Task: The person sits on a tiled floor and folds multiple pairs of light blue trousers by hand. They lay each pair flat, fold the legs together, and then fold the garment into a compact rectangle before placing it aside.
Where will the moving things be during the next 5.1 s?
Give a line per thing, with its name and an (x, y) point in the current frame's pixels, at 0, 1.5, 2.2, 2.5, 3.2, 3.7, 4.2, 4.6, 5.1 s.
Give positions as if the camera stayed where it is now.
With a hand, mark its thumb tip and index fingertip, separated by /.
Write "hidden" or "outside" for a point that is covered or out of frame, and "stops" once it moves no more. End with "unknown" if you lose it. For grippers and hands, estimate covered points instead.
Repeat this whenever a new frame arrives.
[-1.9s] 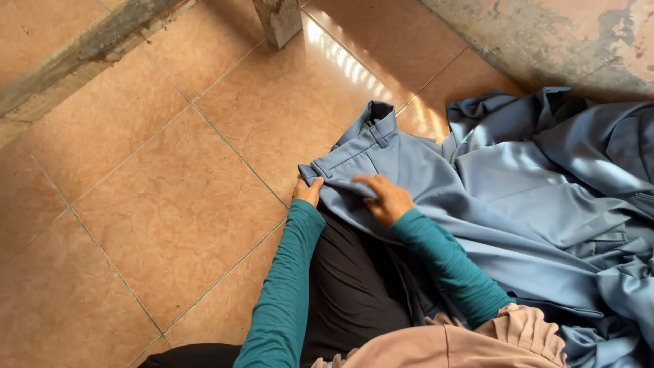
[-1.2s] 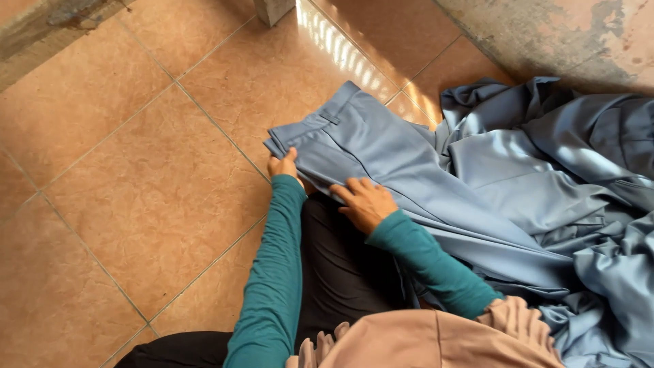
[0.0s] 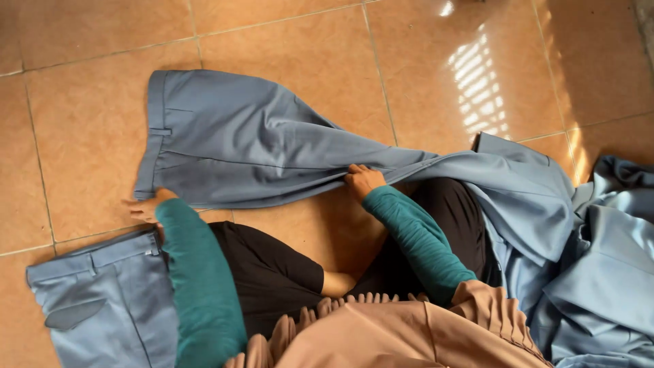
light blue trousers: (317, 153) (254, 156) (249, 155) (248, 159) (250, 158) (260, 160) (313, 152) (352, 149) (290, 148)
left hand: (163, 192)/(124, 204) (140, 226)/(148, 200) (277, 205)/(275, 198) (272, 205)/(270, 204) (270, 211)/(266, 208) (276, 197)/(265, 185) (341, 181)/(332, 160) (419, 170)/(417, 147) (299, 162)/(288, 154)
right hand: (347, 181)/(350, 182) (425, 175)/(404, 171) (402, 158)/(411, 153) (397, 160)/(404, 155) (401, 164)/(407, 158) (390, 156)/(407, 146) (462, 135)/(464, 112) (512, 129)/(510, 98) (363, 145)/(364, 124)

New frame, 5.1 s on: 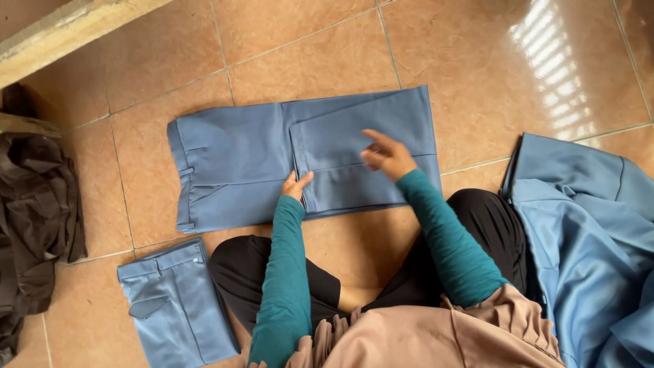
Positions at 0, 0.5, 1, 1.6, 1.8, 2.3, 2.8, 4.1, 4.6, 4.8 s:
light blue trousers: (305, 158) (296, 157) (296, 155) (295, 158) (323, 165) (332, 159) (339, 162) (336, 158) (322, 160) (326, 160)
left hand: (312, 172)/(304, 163) (346, 169)/(339, 150) (313, 163)/(297, 147) (351, 222)/(308, 182) (362, 214)/(342, 186) (389, 217)/(381, 216) (309, 205)/(301, 195) (312, 203)/(297, 188) (309, 197)/(296, 183) (307, 196)/(293, 183)
right hand: (363, 154)/(365, 133) (339, 166)/(337, 147) (412, 118)/(427, 100) (417, 157)/(423, 140) (416, 161)/(427, 135) (304, 182)/(316, 149) (390, 185)/(373, 157) (302, 200)/(295, 180) (339, 103)/(341, 79) (329, 101)/(331, 76)

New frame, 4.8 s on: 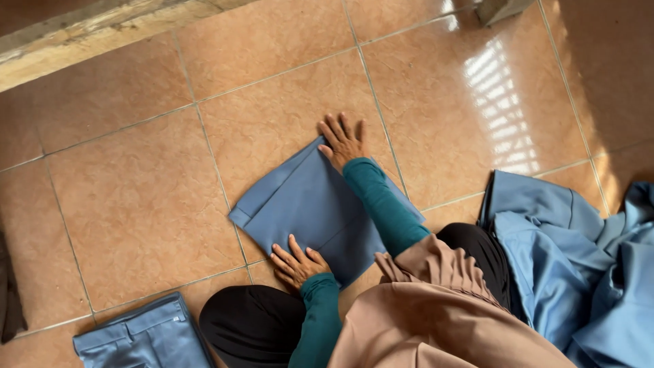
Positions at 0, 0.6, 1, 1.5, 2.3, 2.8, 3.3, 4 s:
light blue trousers: (322, 210) (313, 204) (312, 209) (321, 212) (308, 231) (328, 195) (318, 230) outside
left hand: (306, 251)/(290, 237) (298, 253)/(280, 243) (299, 259)/(280, 249) (307, 256)/(266, 263) (320, 218)/(277, 192) (343, 261)/(341, 269) (308, 292)/(290, 276) outside
right hand: (319, 147)/(320, 121) (360, 214)/(365, 192) (371, 214)/(377, 192) (390, 247)/(372, 213) (348, 268)/(350, 252) (362, 255)/(361, 245) (400, 191)/(394, 194) (99, 300)/(100, 274)

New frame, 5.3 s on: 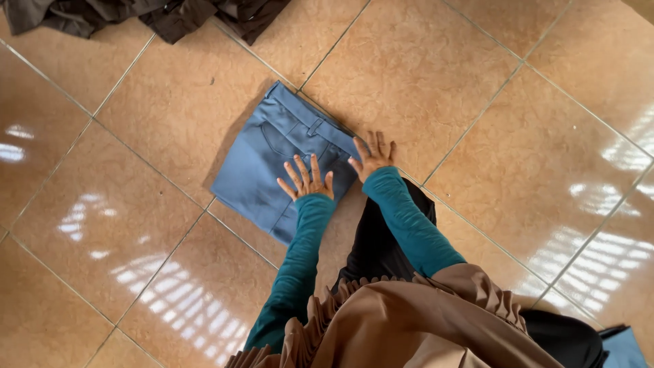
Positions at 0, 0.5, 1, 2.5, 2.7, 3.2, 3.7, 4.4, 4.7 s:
light blue trousers: (284, 162) (303, 157) stops
left hand: (331, 172)/(312, 154) (360, 163)/(339, 144) (446, 173)/(433, 147) outside outside outside outside outside outside
right hand: (350, 160)/(355, 137) (368, 155)/(376, 135) (448, 172)/(464, 158) outside outside outside outside outside outside

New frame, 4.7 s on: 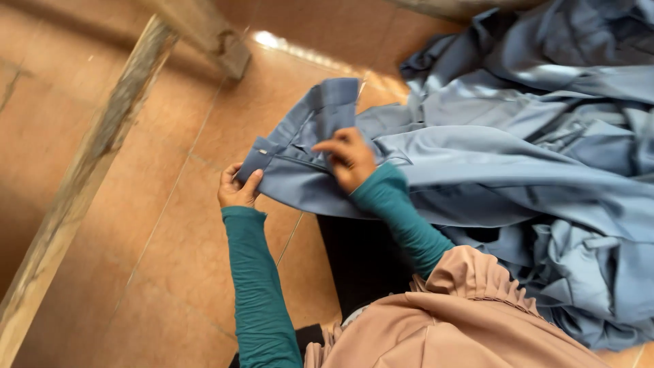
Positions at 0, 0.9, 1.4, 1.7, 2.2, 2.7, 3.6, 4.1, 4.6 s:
light blue trousers: (429, 174) (368, 215) (266, 255) (258, 260) (229, 285) (218, 309) (224, 302) (210, 313) (224, 313)
left hand: (260, 170)/(241, 163) (234, 236)/(234, 251) (184, 345)/(179, 366) (190, 358)/outside (228, 333)/(214, 316) outside/(203, 362) (253, 297)/(252, 291) (240, 333)/(242, 329) (274, 313)/(267, 307)
right hand: (333, 155)/(315, 149) (305, 258)/(281, 242) (288, 284)/(268, 284) (264, 286)/(259, 286) (289, 258)/(285, 256) (295, 239)/(281, 230) (271, 182)/(276, 172) (278, 203)/(277, 197) (298, 217)/(302, 193)

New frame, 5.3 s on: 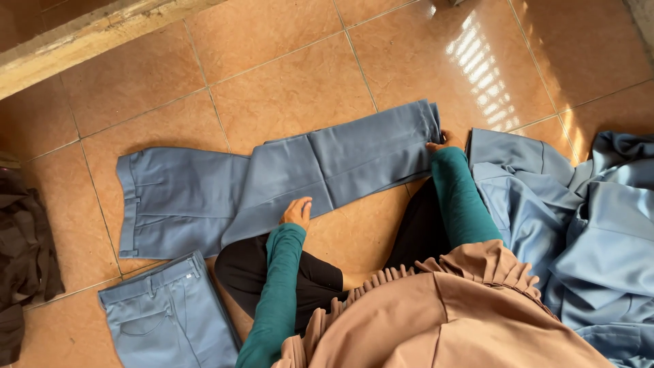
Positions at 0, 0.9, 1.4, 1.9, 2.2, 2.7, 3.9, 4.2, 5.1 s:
light blue trousers: (281, 184) (295, 177) (289, 173) (317, 172) (323, 178) (264, 184) (249, 184) (253, 184) (282, 180)
left hand: (310, 204)/(311, 198) (297, 139)/(293, 139) (315, 140)/(308, 118) (358, 200)/(339, 177) (384, 223)/(376, 195) (252, 187)/(267, 192) (306, 167)/(294, 151) (296, 165)/(283, 149) (336, 218)/(302, 190)
right hand: (427, 144)/(438, 131) (425, 138)/(433, 141) (431, 145)/(451, 135) (486, 143)/(480, 127) (466, 143)/(478, 112) (299, 192)/(302, 159) (326, 163)/(329, 142) (360, 140)/(368, 120) (392, 170)/(400, 153)

